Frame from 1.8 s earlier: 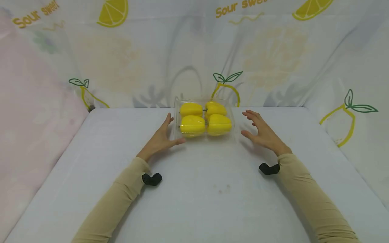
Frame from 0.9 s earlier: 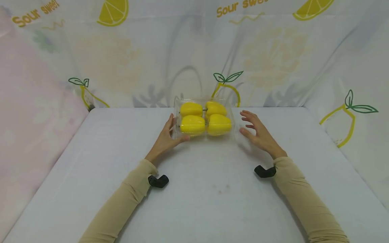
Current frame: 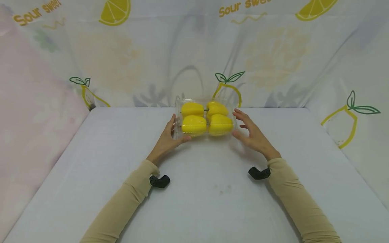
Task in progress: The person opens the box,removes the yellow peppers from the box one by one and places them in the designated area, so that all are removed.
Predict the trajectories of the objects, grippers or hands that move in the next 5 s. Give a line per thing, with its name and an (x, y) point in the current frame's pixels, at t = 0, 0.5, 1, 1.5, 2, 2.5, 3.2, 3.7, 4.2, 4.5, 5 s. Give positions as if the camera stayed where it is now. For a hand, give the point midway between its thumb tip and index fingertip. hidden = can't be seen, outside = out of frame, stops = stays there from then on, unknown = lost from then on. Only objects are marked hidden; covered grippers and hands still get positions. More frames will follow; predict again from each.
right hand: (230, 123) (224, 125) (220, 127) (220, 127) (221, 127) (221, 128) (221, 127) (220, 127) (222, 127) (224, 129) (223, 131)

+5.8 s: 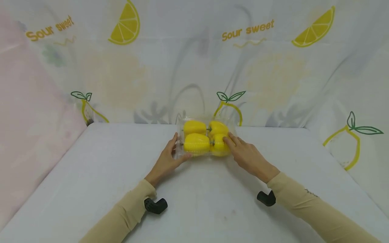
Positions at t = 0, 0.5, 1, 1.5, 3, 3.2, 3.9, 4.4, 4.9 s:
clear plastic clamshell box: (208, 137) (208, 137) (209, 136) (209, 136) (208, 131) (208, 130) stops
right hand: (227, 147) (228, 146) (229, 147) (230, 142) (237, 104) (235, 100) (231, 97) (231, 99) (234, 100)

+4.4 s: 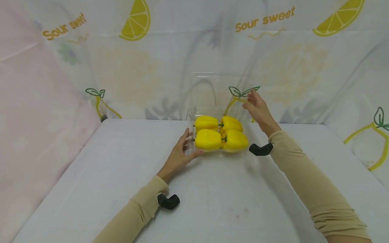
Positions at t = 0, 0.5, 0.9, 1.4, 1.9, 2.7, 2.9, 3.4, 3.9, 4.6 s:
right hand: (245, 95) (247, 96) (248, 98) (247, 103) (246, 111) (242, 119) (241, 121) (238, 123) (231, 129) (228, 137)

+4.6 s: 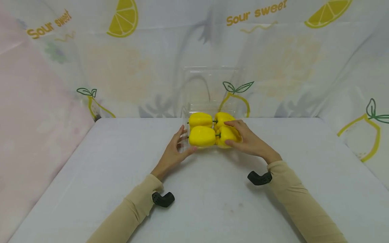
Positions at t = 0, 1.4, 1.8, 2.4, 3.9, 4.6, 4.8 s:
right hand: (221, 134) (222, 137) (223, 137) (224, 136) (227, 133) (229, 129) (231, 128)

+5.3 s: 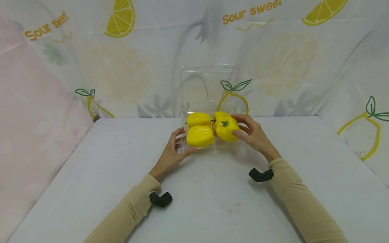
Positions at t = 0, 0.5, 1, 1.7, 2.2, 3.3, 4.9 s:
yellow bell pepper: (227, 130) (228, 129) (229, 127) (236, 120) (239, 118) (241, 116) (247, 115)
right hand: (230, 124) (230, 123) (231, 121) (239, 115) (243, 112) (244, 112) (251, 110)

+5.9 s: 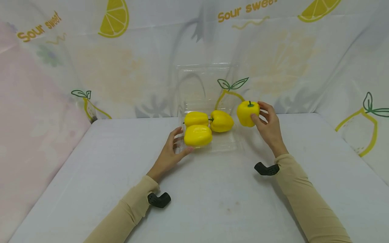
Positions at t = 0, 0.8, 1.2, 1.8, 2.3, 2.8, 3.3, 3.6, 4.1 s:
right hand: (252, 108) (252, 109) (252, 111) (253, 112) (251, 114) stops

